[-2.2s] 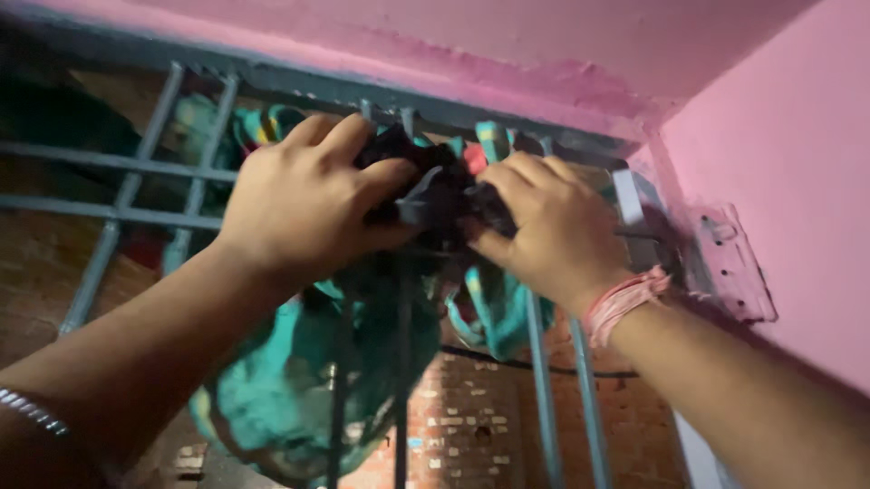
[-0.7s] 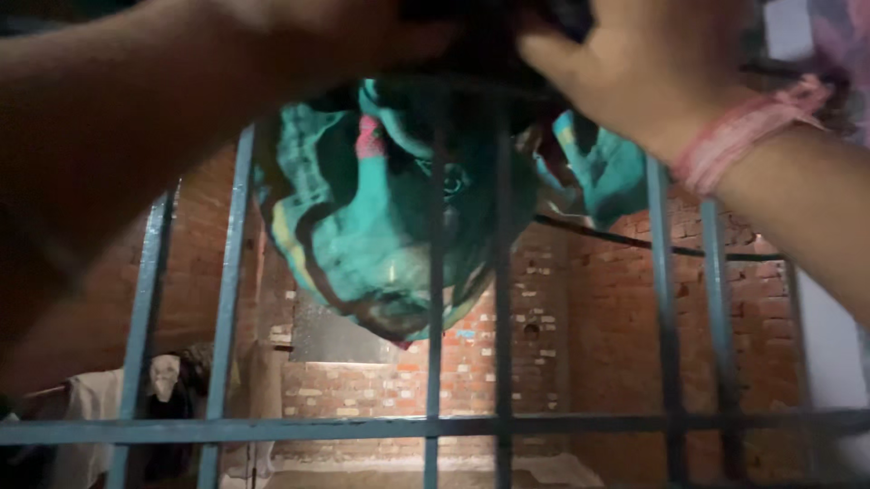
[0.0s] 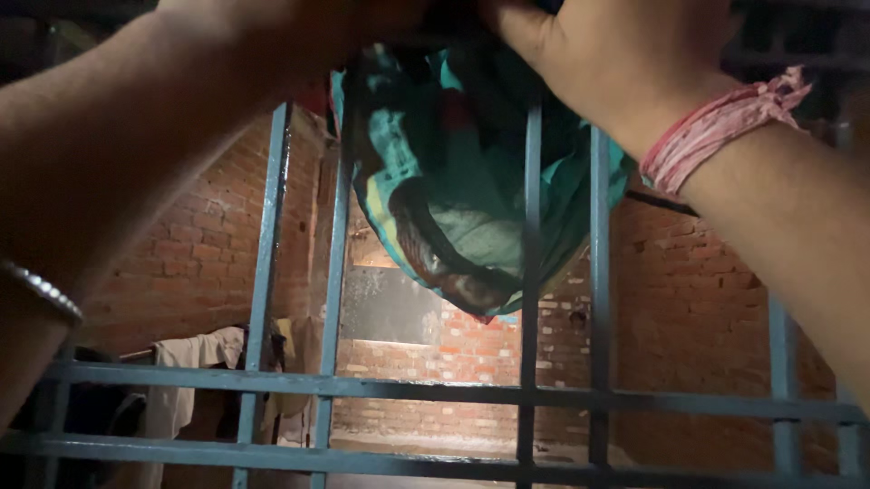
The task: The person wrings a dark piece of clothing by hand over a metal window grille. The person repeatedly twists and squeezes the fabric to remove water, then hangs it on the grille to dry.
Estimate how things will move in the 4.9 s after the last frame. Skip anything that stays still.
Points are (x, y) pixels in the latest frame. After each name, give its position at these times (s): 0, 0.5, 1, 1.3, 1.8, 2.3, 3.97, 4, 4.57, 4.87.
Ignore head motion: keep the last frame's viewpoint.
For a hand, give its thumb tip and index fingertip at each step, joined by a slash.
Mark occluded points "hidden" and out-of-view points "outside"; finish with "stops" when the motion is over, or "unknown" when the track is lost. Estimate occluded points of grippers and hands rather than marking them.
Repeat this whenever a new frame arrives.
black cloth: (477, 94) (393, 178) (397, 337) (406, 320) (404, 351) (410, 139) (430, 99) (428, 105) (405, 274) (413, 305)

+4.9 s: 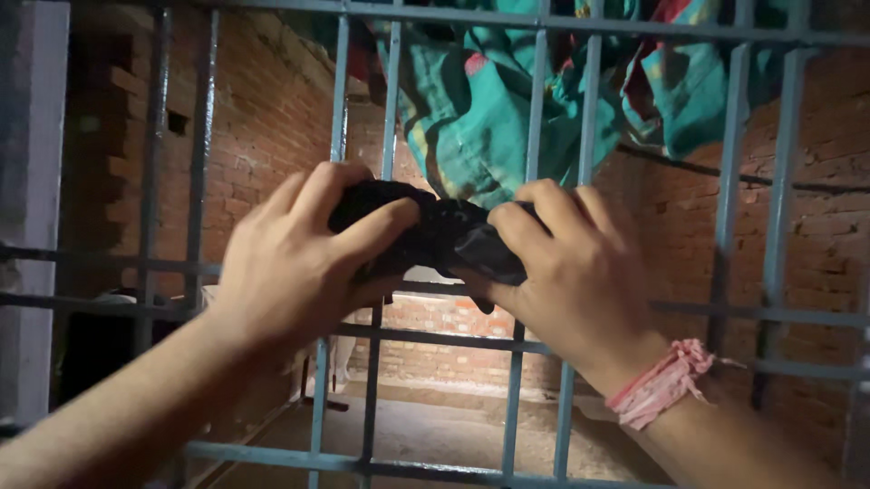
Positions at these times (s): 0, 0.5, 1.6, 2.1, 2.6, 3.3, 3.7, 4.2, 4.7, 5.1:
black cloth: (435, 234) (295, 56) (324, 140) (333, 67) (330, 155) (330, 120) (326, 97) (332, 255) (347, 64) (346, 189)
left hand: (397, 271)/(406, 202) (256, 78)/(237, 12) (288, 230)/(276, 100) (240, 81)/(296, 26) (219, 209)/(290, 130) (234, 148)/(299, 96) (220, 128)/(288, 67) (237, 289)/(302, 226) (244, 77)/(314, 27) (227, 221)/(310, 167)
right hand: (462, 279)/(492, 221) (353, 90)/(365, 22) (351, 232)/(381, 105) (406, 131)/(389, 41) (405, 203)/(379, 121) (421, 158)/(382, 89) (414, 134)/(377, 60) (423, 284)/(385, 214) (446, 104)/(408, 21) (438, 228)/(399, 153)

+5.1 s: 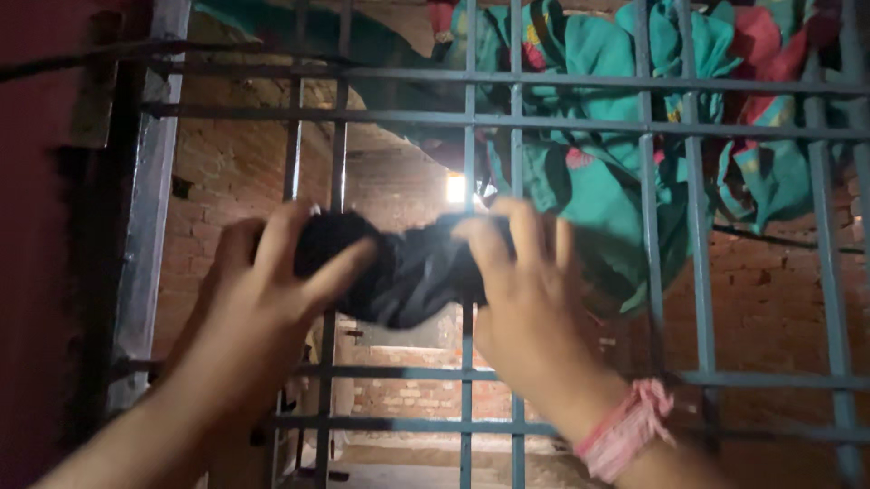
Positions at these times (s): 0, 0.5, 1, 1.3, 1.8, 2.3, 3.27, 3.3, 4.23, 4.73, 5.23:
black cloth: (405, 269) (410, 229) (416, 243) (419, 330) (432, 167) (441, 327) (433, 285) (432, 294) (436, 211) (438, 316) (444, 162)
left hand: (285, 303)/(367, 247) (322, 239)/(383, 207) (319, 261)/(385, 224) (302, 352)/(387, 302) (327, 173)/(396, 137) (321, 351)/(408, 300) (334, 290)/(400, 263) (333, 305)/(400, 274) (356, 205)/(401, 190) (327, 327)/(405, 288) (387, 144)/(411, 124)
right hand: (496, 303)/(461, 236) (512, 259)/(476, 196) (520, 267)/(476, 209) (516, 351)/(474, 295) (530, 188)/(495, 122) (539, 351)/(496, 290) (538, 307)/(495, 248) (537, 321)/(494, 261) (548, 225)/(508, 171) (542, 337)/(493, 279) (540, 184)/(516, 129)

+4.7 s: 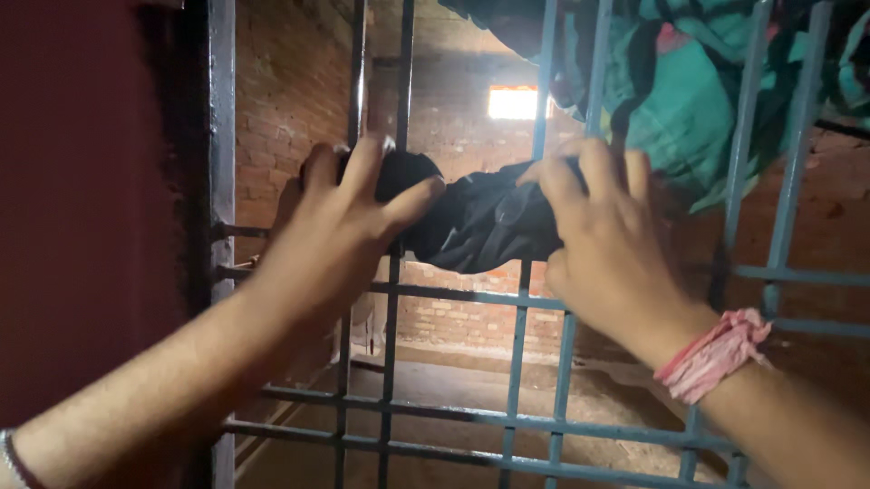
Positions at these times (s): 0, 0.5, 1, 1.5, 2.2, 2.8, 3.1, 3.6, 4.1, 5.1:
black cloth: (469, 215) (485, 42) (477, 220) (488, 51) (485, 219) (493, 43) (491, 124) (488, 194) (495, 63) (483, 56)
left hand: (355, 221)/(435, 184) (422, 14)/outside (364, 243)/(437, 195) (430, 20)/outside (375, 231)/(448, 194) (413, 17)/outside (409, 113)/(447, 94) (398, 176)/(451, 152) (442, 21)/(442, 24) (391, 20)/(385, 37)
right hand: (578, 243)/(531, 177) (594, 74)/outside (574, 253)/(535, 189) (589, 86)/(565, 9) (590, 250)/(545, 185) (598, 66)/outside (601, 148)/(568, 80) (595, 221)/(556, 161) (594, 83)/(573, 28) (586, 65)/(596, 64)

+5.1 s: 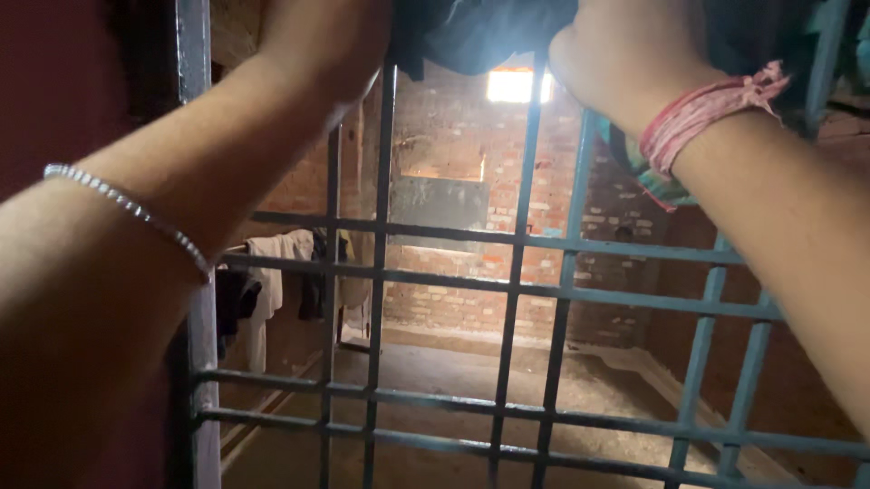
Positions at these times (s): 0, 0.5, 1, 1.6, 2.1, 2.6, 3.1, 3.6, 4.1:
black cloth: (476, 30) (480, 181) (494, 65) (497, 64) (472, 193) (508, 25) (478, 173) (431, 257) (321, 240)
left hand: outside/(371, 7) (377, 169)/(435, 139) (415, 34)/(445, 8) (411, 38)/(433, 27) (363, 188)/(423, 146) outside (388, 162)/(436, 129) (342, 271)/(389, 238) (239, 279)/(276, 211)
right hand: (583, 42)/(594, 42) (587, 216)/(546, 151) (600, 91)/(571, 22) (607, 80)/(581, 26) (575, 215)/(532, 161) (606, 46)/outside (579, 194)/(541, 137) (513, 296)/(473, 251) (394, 285)/(371, 226)

